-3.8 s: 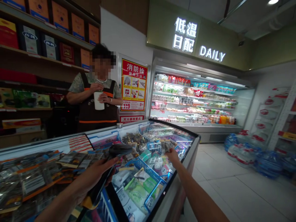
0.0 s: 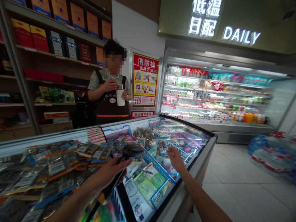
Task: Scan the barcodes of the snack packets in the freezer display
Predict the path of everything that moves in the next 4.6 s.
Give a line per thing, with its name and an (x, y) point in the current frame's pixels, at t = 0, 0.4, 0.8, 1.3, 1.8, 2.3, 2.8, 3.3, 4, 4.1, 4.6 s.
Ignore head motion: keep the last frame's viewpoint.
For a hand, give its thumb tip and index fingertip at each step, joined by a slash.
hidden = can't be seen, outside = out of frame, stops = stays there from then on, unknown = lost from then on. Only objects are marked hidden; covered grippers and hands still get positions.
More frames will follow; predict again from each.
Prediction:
black and yellow barcode scanner: (121, 166) (116, 174) (114, 178) (113, 175) (116, 177) (115, 177) (83, 164) (96, 162) (114, 180) (115, 175) (118, 179)
blue-edged snack packet: (163, 147) (153, 159) (150, 162) hidden hidden hidden hidden hidden hidden hidden hidden
small clear snack packet: hidden hidden hidden (159, 154) (160, 154) (159, 155) (147, 148) hidden hidden hidden hidden
left hand: (132, 159)/(127, 167) (131, 162)/(126, 171) (129, 165)/(123, 174) (126, 163)/(123, 171) (129, 165)/(127, 172) (128, 163)/(125, 171) (100, 153)/(92, 166) (109, 155)/(103, 165) (128, 168)/(123, 175) (128, 167)/(123, 175) (131, 170)/(126, 177)
right hand: (166, 152)/(167, 153) (160, 163)/(160, 157) (154, 160)/(154, 161) (156, 157)/(158, 152) (159, 158)/(158, 155) (158, 158)/(158, 154) (149, 147)/(148, 149) (146, 144)/(144, 146) (164, 158)/(166, 157) (165, 155)/(165, 154) (165, 157)/(165, 154)

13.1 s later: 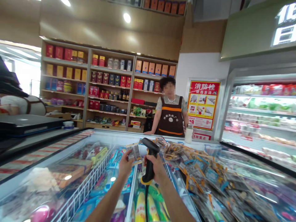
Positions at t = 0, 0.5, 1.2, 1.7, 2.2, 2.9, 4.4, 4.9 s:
black and yellow barcode scanner: (150, 159) (146, 161) (144, 170) (155, 164) (174, 165) (167, 166) (183, 162) (190, 164)
orange-edged snack packet: (135, 153) (137, 152) (128, 153) (118, 153) (93, 163) (93, 163) hidden hidden
orange-edged snack packet: hidden hidden hidden hidden hidden (139, 152) hidden (115, 154)
left hand: (134, 158)/(132, 151) (135, 155)/(134, 150) (128, 156)/(125, 152) (115, 157)/(114, 153) unknown
right hand: (148, 155)/(147, 157) (144, 154)/(143, 152) (143, 159)/(139, 165) (154, 156)/(152, 160) (172, 156)/(172, 162) (165, 157)/(164, 161) (179, 155)/(178, 159) (187, 156)/(183, 160)

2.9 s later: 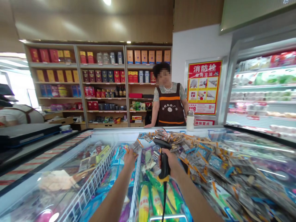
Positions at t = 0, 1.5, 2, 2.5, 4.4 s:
black and yellow barcode scanner: (164, 158) (181, 153) (189, 154) (186, 153) hidden
orange-edged snack packet: (136, 147) hidden (111, 152) stops
left hand: (134, 148)/(135, 145) (106, 143)/(96, 138) (140, 130)/(135, 128) (160, 138)/(158, 139) (175, 156)/(170, 148)
right hand: (162, 149)/(161, 154) (177, 146)/(176, 150) (185, 147)/(181, 150) (184, 147)/(179, 148) unknown

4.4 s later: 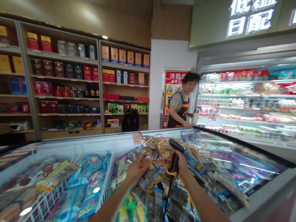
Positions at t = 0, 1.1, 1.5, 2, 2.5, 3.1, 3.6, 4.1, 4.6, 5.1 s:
black and yellow barcode scanner: hidden (141, 176) (141, 169) (150, 167) (123, 187) (117, 203) (128, 189) (156, 178) (163, 178) (128, 193)
clear dark snack packet: (145, 164) (125, 176) (44, 186) hidden hidden hidden hidden hidden hidden hidden
blue-edged snack packet: hidden hidden hidden hidden (94, 168) (89, 163) (72, 168) (43, 181) hidden hidden
blue-edged snack packet: hidden hidden hidden hidden hidden hidden hidden hidden (141, 171) (102, 166)
left hand: (148, 165)/(143, 157) (123, 180)/(126, 166) (79, 181)/(76, 174) (151, 189)/(149, 177) (94, 168)/(91, 164) (85, 166)/(83, 161) (72, 171)/(68, 168) (78, 175)/(74, 168) (144, 178)/(141, 170) (92, 167)/(90, 165)

